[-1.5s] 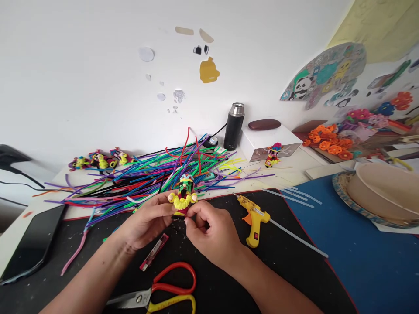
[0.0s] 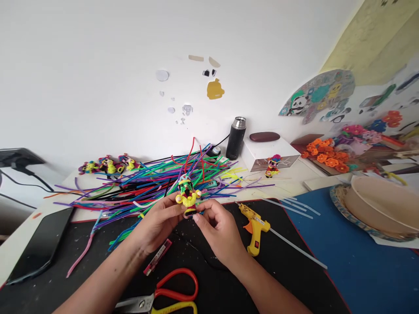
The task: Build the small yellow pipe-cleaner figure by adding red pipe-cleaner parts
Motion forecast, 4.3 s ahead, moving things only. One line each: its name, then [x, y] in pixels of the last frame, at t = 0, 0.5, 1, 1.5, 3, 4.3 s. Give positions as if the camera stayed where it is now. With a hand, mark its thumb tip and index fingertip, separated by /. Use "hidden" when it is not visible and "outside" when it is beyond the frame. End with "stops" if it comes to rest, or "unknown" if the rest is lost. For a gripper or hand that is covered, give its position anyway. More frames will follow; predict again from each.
small yellow pipe-cleaner figure: [188, 196] [189, 197] [190, 196] [187, 196] [182, 201] [177, 201]
left hand: [189, 206]/[189, 199] [189, 206]/[192, 198] [191, 212]/[193, 196] [192, 212]/[194, 200] [166, 210]/[185, 201] [177, 196]/[181, 192]
right hand: [195, 215]/[197, 214] [195, 214]/[198, 215] [195, 213]/[197, 215] [197, 212]/[198, 215] [190, 221]/[193, 226] [183, 232]/[182, 211]

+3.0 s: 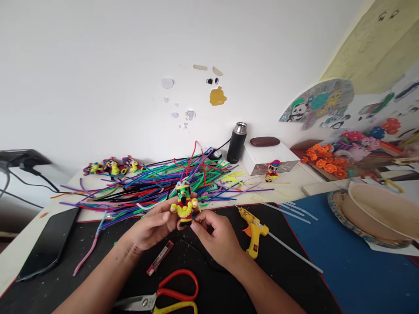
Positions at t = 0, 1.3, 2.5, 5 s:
small yellow pipe-cleaner figure: [185, 205] [180, 204] [184, 208] [133, 177]
scissors with red and yellow handles: [162, 298] [162, 298] [162, 298] [171, 280]
left hand: [170, 214]/[188, 205] [180, 199]/[183, 195] [185, 204]/[188, 197] [133, 175]/[135, 175]
right hand: [192, 224]/[194, 228] [185, 234]/[184, 214] [191, 220]/[191, 229] [177, 289]/[170, 268]

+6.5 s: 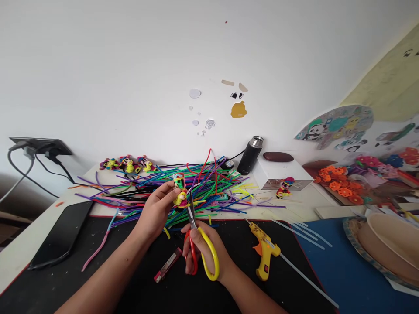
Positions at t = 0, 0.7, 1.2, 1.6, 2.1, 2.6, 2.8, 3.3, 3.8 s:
small yellow pipe-cleaner figure: [180, 192] [184, 194] [184, 195] [170, 187] [165, 184] [173, 188] [174, 190] [190, 201] [193, 203]
scissors with red and yellow handles: [196, 235] [197, 235] [196, 238] [199, 237] [164, 289] [160, 300] [165, 293] [171, 291] [171, 291]
left hand: [182, 190]/[180, 186] [186, 191]/[184, 187] [187, 193]/[184, 188] [170, 184]/[172, 183] [164, 182]/[166, 180] [173, 186]/[174, 186] [175, 186]/[175, 186] [191, 196]/[191, 197] [194, 200]/[191, 199]
right hand: [192, 227]/[183, 232] [191, 226]/[185, 235] [188, 228]/[186, 239] [187, 232]/[188, 242] [169, 312]/[161, 281] outside/[166, 291] [167, 298]/[161, 281] [202, 221]/[202, 220] [205, 220]/[204, 218]

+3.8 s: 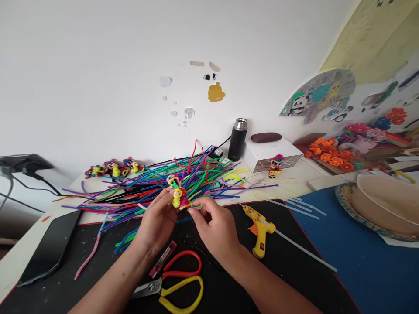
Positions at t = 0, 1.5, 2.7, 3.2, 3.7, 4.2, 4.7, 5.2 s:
left hand: [177, 191]/[176, 190] [179, 189]/[178, 191] [187, 203]/[186, 189] [187, 204]/[186, 189] [184, 204]/[184, 192] [187, 206]/[185, 194] [188, 207]/[188, 190] [189, 207]/[188, 185]
right hand: [192, 209]/[192, 208] [192, 204]/[194, 207] [193, 206]/[199, 206] [192, 206]/[199, 207] [194, 201]/[201, 211] [193, 204]/[198, 210] stops

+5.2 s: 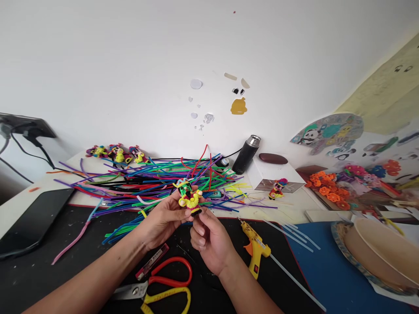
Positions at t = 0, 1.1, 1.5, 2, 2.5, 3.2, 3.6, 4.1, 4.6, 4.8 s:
small yellow pipe-cleaner figure: [189, 197] [191, 197] [191, 198] [191, 197] [192, 202] [197, 220] [200, 217] [211, 209] stops
left hand: [195, 212]/[196, 189] [196, 210]/[197, 193] [195, 212]/[198, 192] [195, 209]/[198, 196] [189, 214]/[198, 207] [188, 235]/[202, 226] [191, 233]/[205, 216] [202, 216]/[198, 212] [203, 220]/[199, 219] [204, 222]/[200, 221]
right hand: [199, 211]/[199, 216] [200, 210]/[200, 217] [201, 209]/[201, 218] [200, 210]/[197, 218] [213, 199]/[203, 207] [212, 201]/[206, 217] [212, 199]/[209, 217] [222, 193]/[222, 216] [222, 193]/[223, 219] [221, 192]/[223, 220]

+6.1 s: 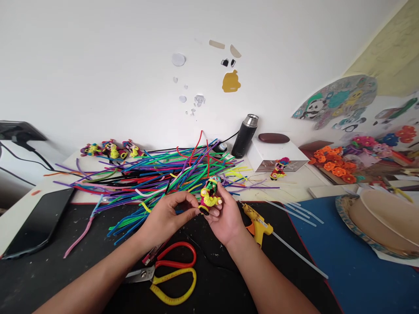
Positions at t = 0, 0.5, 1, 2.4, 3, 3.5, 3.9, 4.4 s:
left hand: [200, 209]/[197, 211] [204, 214]/[199, 201] [200, 209]/[197, 201] [195, 213]/[202, 208] [195, 211]/[199, 203] [194, 212]/[198, 206] stops

